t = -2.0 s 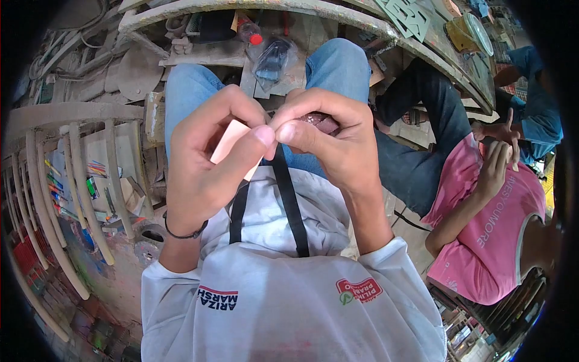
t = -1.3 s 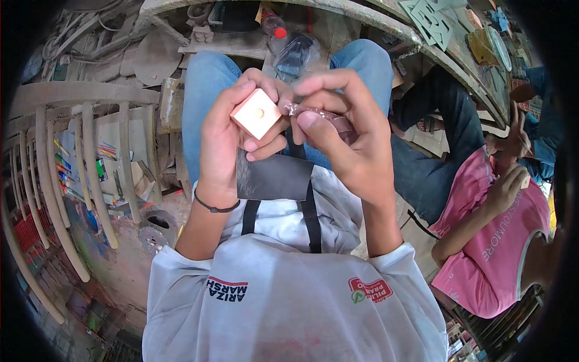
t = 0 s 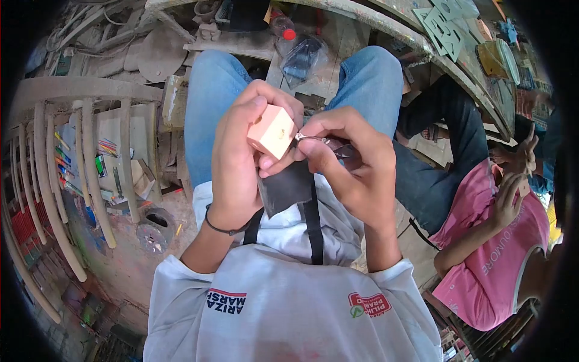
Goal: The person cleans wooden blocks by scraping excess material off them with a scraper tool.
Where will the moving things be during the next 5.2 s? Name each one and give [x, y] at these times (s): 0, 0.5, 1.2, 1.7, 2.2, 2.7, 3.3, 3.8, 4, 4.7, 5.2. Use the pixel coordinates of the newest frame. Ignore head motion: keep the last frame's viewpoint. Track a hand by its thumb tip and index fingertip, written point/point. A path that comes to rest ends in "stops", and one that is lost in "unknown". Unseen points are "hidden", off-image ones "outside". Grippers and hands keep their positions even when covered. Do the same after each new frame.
wooden cube with drilled holes: [272, 131] [261, 124] [284, 107] [293, 107] [283, 117] [269, 126] [264, 107] [265, 113] [269, 110] [263, 131] [267, 129]
small metal scraper tool: [326, 145] [306, 151] [327, 105] [333, 116] [331, 116] [318, 123] [321, 121] [329, 125] [334, 122] [320, 125] [304, 122]
dark sandpaper piece: [285, 190] [280, 190] [278, 188] [275, 196] [271, 201] [267, 193] [266, 197] [259, 192] [263, 192] [264, 193] [260, 196]
left hand: [252, 95]/[282, 113] [250, 93]/[265, 110] [259, 90]/[291, 103] [262, 96]/[293, 97] [258, 108]/[290, 98] [278, 142]/[276, 107] [248, 103]/[279, 97] [276, 128]/[275, 91] [276, 123]/[280, 92] [269, 124]/[280, 113] [291, 129]/[295, 119]
right hand: [310, 144]/[310, 130] [316, 166]/[277, 138] [299, 123]/[299, 95] [296, 127]/[305, 101] [320, 113]/[315, 97] [311, 129]/[317, 124] [322, 115]/[324, 98] [338, 101]/[337, 92] [341, 100]/[342, 91] [318, 122]/[314, 99] [308, 128]/[311, 113]

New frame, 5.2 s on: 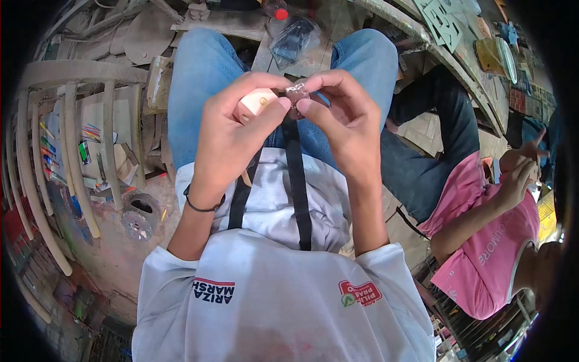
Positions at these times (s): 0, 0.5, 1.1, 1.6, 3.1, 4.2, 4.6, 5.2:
wooden cube with drilled holes: [257, 102] [245, 100] [248, 96] [246, 103] [245, 108] [245, 106] [246, 111] [255, 123]
small metal scraper tool: [297, 96] [287, 99] [289, 94] [288, 96] [292, 120] [281, 120] [277, 115] hidden
dark sandpaper piece: [247, 175] [253, 158] [253, 156] [245, 161] [245, 160] [248, 169] [250, 169] [243, 188]
left hand: [282, 102]/[287, 92] [276, 99]/[276, 93] [274, 94]/[279, 87] [268, 95]/[273, 94] [202, 77]/[263, 86] [213, 77]/[243, 91] [216, 83]/[243, 96] [254, 99]/[265, 128]
right hand: [301, 102]/[305, 86] [286, 111]/[289, 91] [297, 101]/[289, 90] [286, 101]/[288, 91] [281, 126]/[285, 114] [273, 105]/[271, 109] [269, 112]/[270, 113] [281, 137]/[273, 125]

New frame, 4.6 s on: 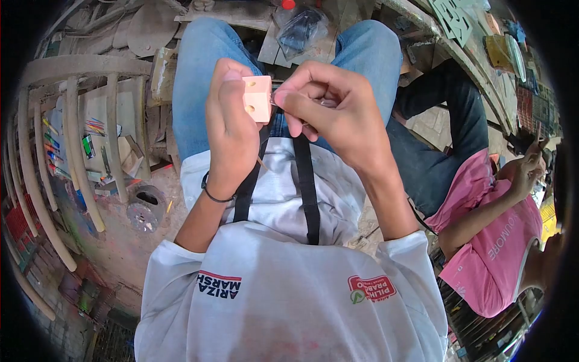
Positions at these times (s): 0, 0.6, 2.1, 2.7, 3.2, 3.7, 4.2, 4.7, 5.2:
wooden cube with drilled holes: [257, 98] [265, 111] [261, 107] [245, 98] [254, 109] [255, 122] [273, 112] [268, 107] [271, 107]
small metal scraper tool: [289, 102] hidden hidden [324, 106] [313, 108] [266, 125] [288, 119] [307, 114] hidden
dark sandpaper piece: [261, 159] [253, 178] [250, 175] [251, 158] [249, 164] stops
left hand: [225, 69]/[253, 83] [264, 87]/[276, 116] [253, 90]/[265, 91] [229, 65]/[256, 87] [214, 70]/[262, 107] [226, 70]/[255, 111] [265, 84]/[263, 99] [263, 73]/[258, 98] [260, 74]/[258, 96]
right hand: [281, 99]/[282, 101] [294, 126]/[286, 112] [299, 120]/[293, 111] [325, 104]/[316, 122] [302, 113]/[293, 102] [299, 141]/[286, 127] [287, 114]/[287, 123] [291, 115]/[295, 101] [303, 124]/[295, 110]

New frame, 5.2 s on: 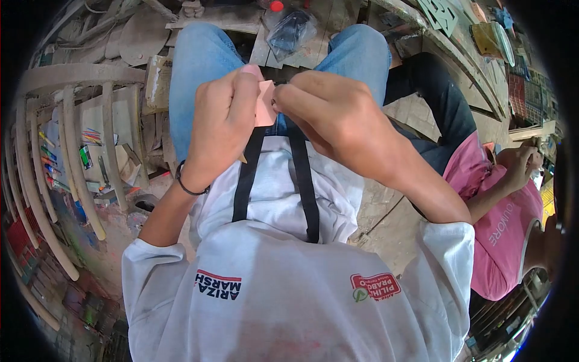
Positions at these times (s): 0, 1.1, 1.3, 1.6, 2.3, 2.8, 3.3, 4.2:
wooden cube with drilled holes: [264, 103] [251, 99] [256, 104] [364, 135] [337, 83] [286, 68] [278, 72] [307, 104]
small metal scraper tool: hidden [303, 88] [304, 95] [410, 102] [377, 70] [387, 82] [309, 74] hidden
dark sandpaper piece: [242, 157] [244, 138] [244, 144] [257, 146] [305, 151] hidden hidden hidden
left hand: [253, 72]/[251, 94] [231, 56]/[253, 94] [232, 59]/[254, 99] [356, 65]/[336, 102] [322, 96]/[336, 56] [291, 95]/[281, 38] [290, 101]/[286, 50] [315, 140]/[321, 53]
right hand: [296, 117]/[287, 103] [298, 93]/[290, 85] [280, 113]/[284, 89] [348, 174]/[397, 95] [334, 121]/[367, 62] [372, 83]/[373, 58] [331, 90]/[323, 64] [421, 178]/[431, 155]

